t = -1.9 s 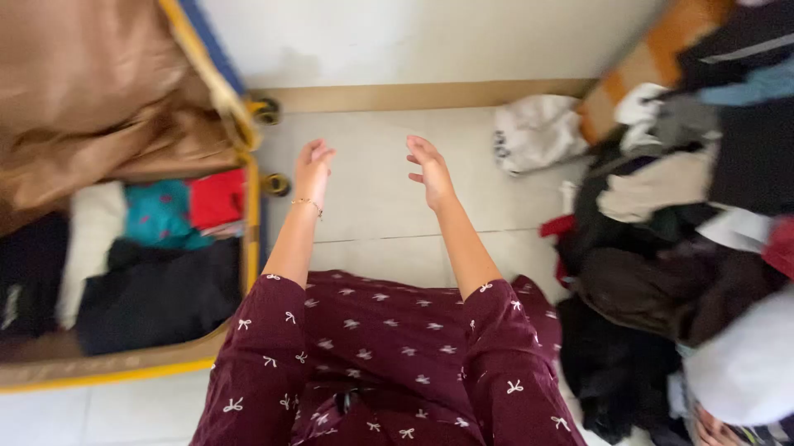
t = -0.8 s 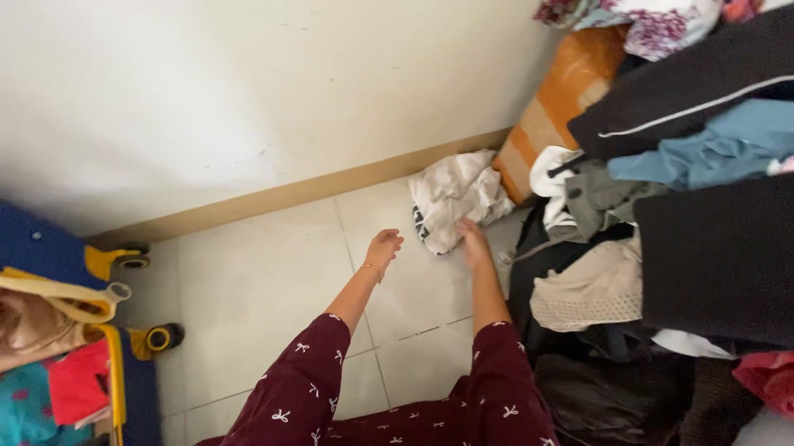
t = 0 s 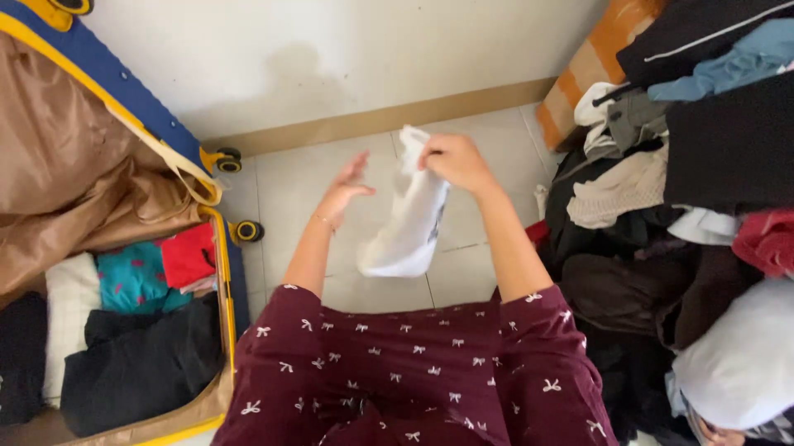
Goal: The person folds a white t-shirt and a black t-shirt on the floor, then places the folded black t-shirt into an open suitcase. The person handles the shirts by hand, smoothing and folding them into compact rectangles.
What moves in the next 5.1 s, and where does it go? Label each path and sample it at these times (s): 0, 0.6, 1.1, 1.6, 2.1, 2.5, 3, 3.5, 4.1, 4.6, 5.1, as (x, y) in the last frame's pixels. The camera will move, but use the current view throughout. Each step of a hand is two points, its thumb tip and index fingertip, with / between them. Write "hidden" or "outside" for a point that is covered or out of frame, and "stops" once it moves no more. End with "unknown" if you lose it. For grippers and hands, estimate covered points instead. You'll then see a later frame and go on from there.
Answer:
white t-shirt with black lettering: (412, 211) (354, 211) (356, 162) (384, 196) (349, 170) (369, 188) (380, 182) (370, 191) (399, 259) (396, 277) (392, 245)
left hand: (372, 192)/(367, 153) (334, 166)/(325, 149) (313, 169)/(315, 165) (362, 162)/(366, 132) (265, 108)/(262, 103) (201, 167)/(203, 132) (300, 165)/(282, 145) (338, 232)/(345, 224) (338, 269)/(333, 266) (299, 260)/(304, 257) (292, 241)/(291, 219)
right hand: (430, 163)/(421, 165) (426, 228)/(430, 218) (408, 139)/(397, 119) (402, 165)/(409, 164) (467, 170)/(462, 160) (556, 168)/(543, 162) (472, 135)/(479, 120) (453, 206)/(445, 200) (456, 238)/(457, 231) (483, 234)/(479, 232) (446, 209)/(457, 182)

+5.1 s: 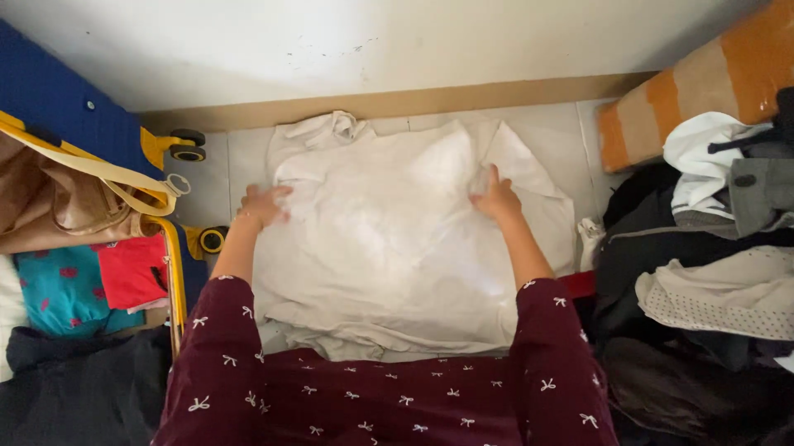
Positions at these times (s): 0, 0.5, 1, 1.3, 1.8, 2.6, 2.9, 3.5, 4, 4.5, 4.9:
white t-shirt with black lettering: (403, 235) (397, 181) (398, 182) (397, 174) (409, 179) (427, 192) (428, 195) (423, 191) (432, 193) (432, 204) (418, 190)
left hand: (286, 220)/(286, 190) (280, 151)/(265, 116) (284, 219)/(245, 212) (265, 212)/(242, 208) (282, 254)/(263, 214) (298, 226)/(280, 211) (287, 211)/(283, 215) (290, 221)/(284, 209) (286, 231)/(292, 230) (322, 239)/(337, 223) (315, 199)/(302, 153)
right hand: (470, 198)/(487, 166) (483, 135)/(496, 120) (512, 207)/(551, 199) (519, 219)/(535, 216) (534, 198)/(538, 201) (314, 249)/(339, 225) (352, 195)/(351, 197) (373, 204)/(371, 207) (380, 235)/(394, 240) (383, 233)/(391, 222) (426, 225)/(424, 188)

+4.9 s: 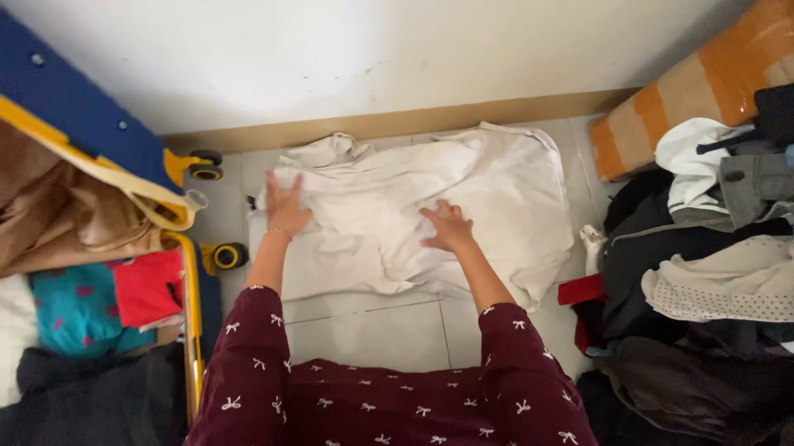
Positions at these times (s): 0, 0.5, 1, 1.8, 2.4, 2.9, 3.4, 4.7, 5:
white t-shirt with black lettering: (416, 213) (413, 213) (413, 208) (423, 202) (421, 196) (421, 241) (421, 241) (421, 241) (428, 227)
left hand: (316, 222)/(305, 179) (352, 240)/(345, 200) (329, 246)/(300, 212) (289, 276)/(280, 248) (285, 267)/(289, 267) (266, 212)/(271, 199) (266, 234)/(285, 213) (299, 206)/(290, 196) (300, 198)/(286, 195)
right hand: (423, 247)/(421, 211) (439, 260)/(420, 207) (475, 263)/(474, 227) (544, 249)/(539, 242) (560, 252)/(563, 247) (590, 236)/(580, 184) (589, 226)/(588, 175) (425, 221)/(433, 195) (422, 249)/(428, 208)

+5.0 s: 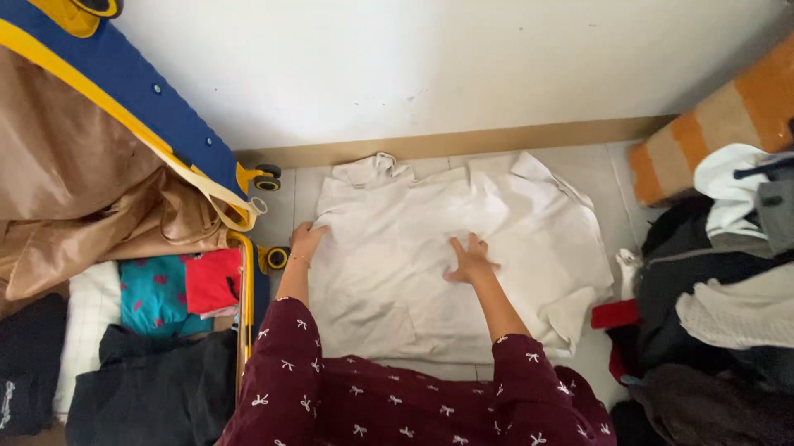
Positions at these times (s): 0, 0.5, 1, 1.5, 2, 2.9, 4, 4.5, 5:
white t-shirt with black lettering: (447, 260) (444, 262) (425, 274) (401, 262) (421, 262) (440, 290) (441, 315) (447, 320) (446, 309)
left hand: (327, 227)/(315, 223) (317, 226)/(313, 213) (308, 211)/(291, 208) (290, 190)/(286, 188) (318, 246)/(316, 229) (332, 292)/(329, 283) (298, 300)/(296, 291) (311, 320)/(314, 286) (325, 323)/(334, 301)
right hand: (445, 279)/(451, 238) (449, 289)/(454, 240) (490, 205)/(523, 185) (533, 192)/(547, 180) (489, 240)/(495, 222) (552, 325)/(543, 292) (566, 324)/(554, 308) (554, 339)/(540, 307) (509, 372)/(500, 340)

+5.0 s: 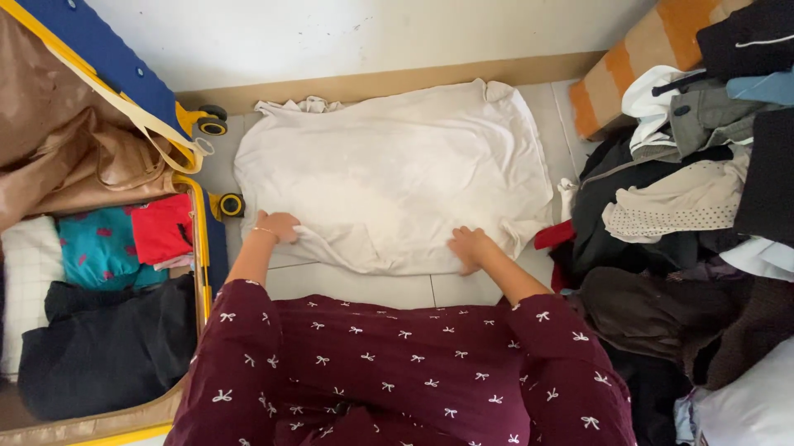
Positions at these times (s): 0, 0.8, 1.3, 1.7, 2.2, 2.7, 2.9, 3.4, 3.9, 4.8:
white t-shirt with black lettering: (395, 180) (387, 169) (391, 178) (394, 190) (390, 186) (391, 196) (390, 192) (391, 188) (394, 193) (388, 196)
left hand: (292, 244)/(299, 226) (261, 252)/(259, 240) (259, 226)/(261, 219) (258, 220)/(256, 216) (250, 261)/(250, 240) (247, 244)/(246, 240) (267, 225)/(271, 206) (246, 268)/(250, 263) (262, 239)/(265, 233) (248, 249)/(261, 209)
right hand: (462, 272)/(454, 247) (513, 231)/(509, 228) (531, 200)/(533, 192) (545, 180)/(557, 169) (536, 218)/(541, 220) (515, 195)/(519, 189) (488, 198)/(477, 174) (549, 255)/(537, 251) (543, 232)/(521, 216) (537, 195)/(539, 183)

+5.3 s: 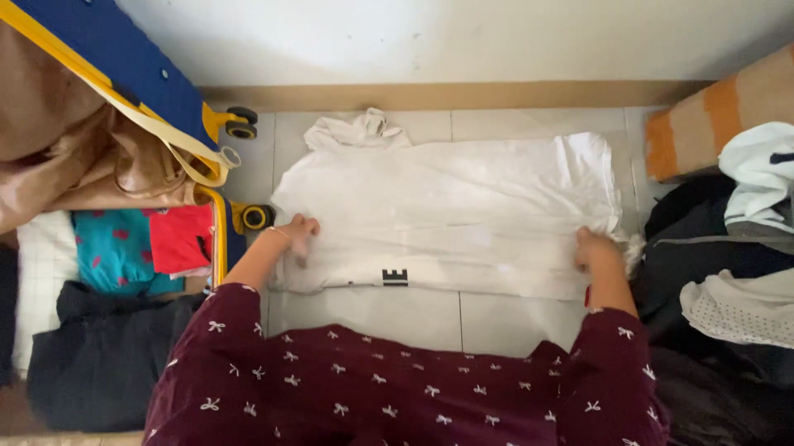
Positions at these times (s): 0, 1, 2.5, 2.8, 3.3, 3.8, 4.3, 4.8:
white t-shirt with black lettering: (444, 213) (457, 240) (439, 229) (430, 218) (429, 233) (437, 232) (443, 229) (428, 230)
left hand: (297, 267)/(313, 232) (311, 168)/(301, 159) (306, 165)/(301, 158) (288, 159)/(282, 151) (275, 238)/(282, 229) (324, 229)/(321, 203) (313, 207)/(300, 182) (390, 198)/(392, 184)
right hand: (552, 246)/(557, 227) (406, 221)/(393, 213) (566, 162)/(579, 157) (592, 170)/(591, 160) (612, 234)/(610, 231) (545, 206)/(555, 191) (558, 200)/(575, 185) (582, 214)/(602, 216)

